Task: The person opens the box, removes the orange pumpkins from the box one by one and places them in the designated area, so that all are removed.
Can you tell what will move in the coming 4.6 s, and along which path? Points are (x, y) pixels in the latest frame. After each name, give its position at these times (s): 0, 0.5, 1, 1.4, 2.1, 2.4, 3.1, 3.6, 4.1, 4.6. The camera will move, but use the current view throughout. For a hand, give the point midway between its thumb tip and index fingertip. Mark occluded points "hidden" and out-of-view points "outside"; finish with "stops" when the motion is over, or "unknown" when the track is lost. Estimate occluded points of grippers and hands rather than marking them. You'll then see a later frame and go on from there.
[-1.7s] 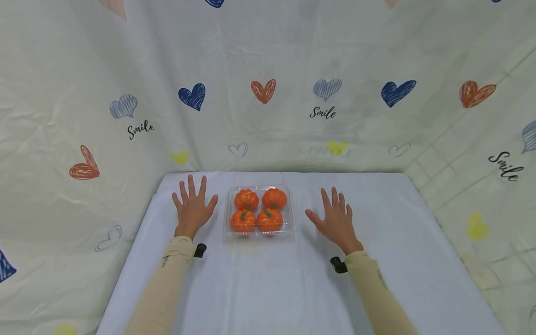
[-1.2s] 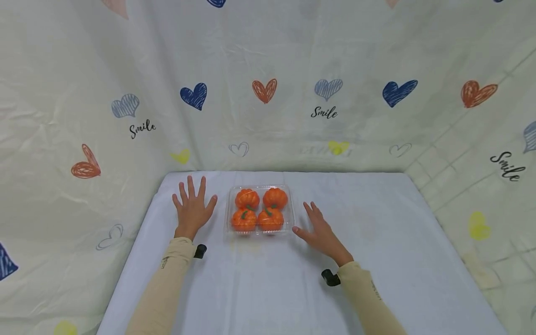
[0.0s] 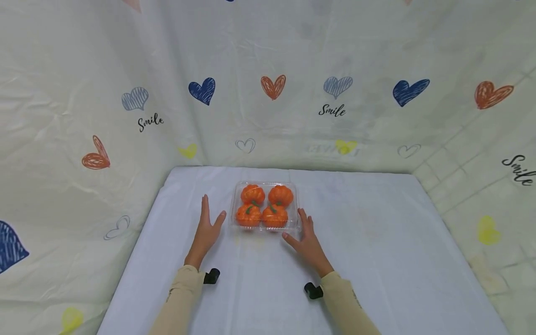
left hand: (222, 203) (241, 217) (245, 217) (240, 218) (244, 222) (247, 222) (238, 223) (237, 223) (244, 211) (247, 215)
right hand: (298, 222) (298, 222) (297, 221) (296, 221) (295, 220) (294, 219) (298, 219) (302, 219) (304, 199) (307, 157)

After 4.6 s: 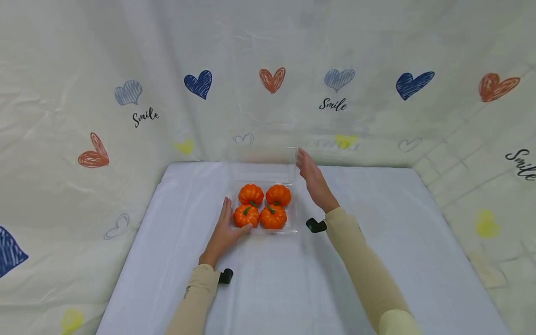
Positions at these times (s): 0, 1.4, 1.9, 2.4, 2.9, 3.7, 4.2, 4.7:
small orange pumpkin: (278, 195) (278, 195) (278, 195) (280, 198) (280, 197) (282, 192) (292, 188) (304, 188)
right hand: (308, 152) (308, 161) (280, 175) (282, 199) (285, 197) (288, 190) (302, 185) (316, 183)

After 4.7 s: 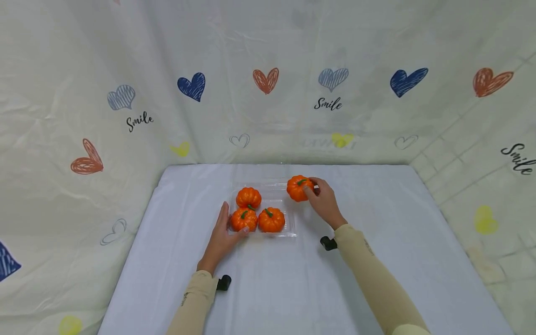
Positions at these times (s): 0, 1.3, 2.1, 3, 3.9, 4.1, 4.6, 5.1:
small orange pumpkin: (300, 188) (309, 198) stops
right hand: (313, 183) (323, 193) (325, 192) (325, 181) (291, 193) (283, 198) (272, 213) (272, 219)

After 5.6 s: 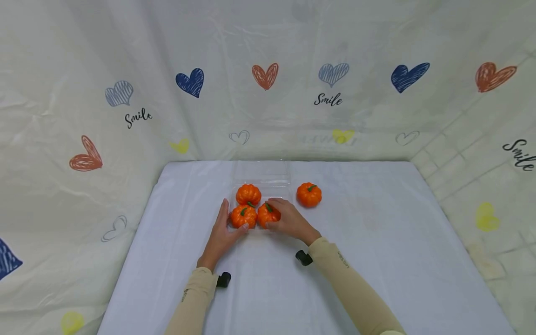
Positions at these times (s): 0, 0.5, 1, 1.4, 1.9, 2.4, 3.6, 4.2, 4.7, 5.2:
small orange pumpkin: (270, 215) (272, 211) (282, 209) (293, 208) (308, 208) (313, 213) (312, 218) stops
right hand: (272, 215) (273, 212) (282, 209) (295, 207) (310, 206) (316, 212) (316, 216) (319, 210) (316, 195) (297, 186)

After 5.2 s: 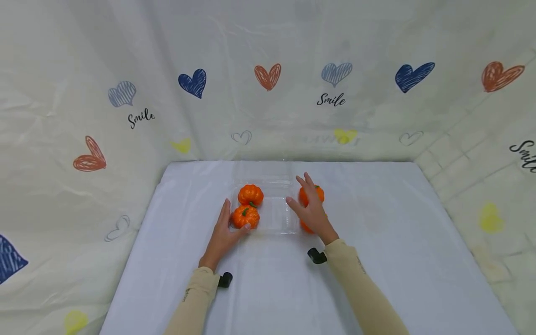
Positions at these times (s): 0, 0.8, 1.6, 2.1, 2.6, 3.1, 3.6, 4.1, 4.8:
small orange pumpkin: (250, 195) (250, 195) (250, 195) (249, 196) (250, 196) (250, 194) (254, 190) (260, 188) (275, 184)
right hand: (299, 187) (272, 182) (254, 188) (251, 193) (253, 194) (255, 192) (260, 186) (267, 183) (285, 178)

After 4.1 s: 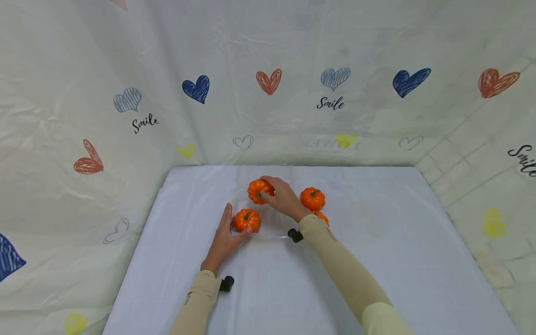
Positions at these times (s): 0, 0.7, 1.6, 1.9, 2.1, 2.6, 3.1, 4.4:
small orange pumpkin: (260, 191) (275, 187) (301, 185) (313, 183) (320, 184) (336, 188) (341, 194) (339, 200)
right hand: (267, 186) (285, 181) (313, 179) (325, 178) (333, 179) (350, 182) (355, 189) (356, 193)

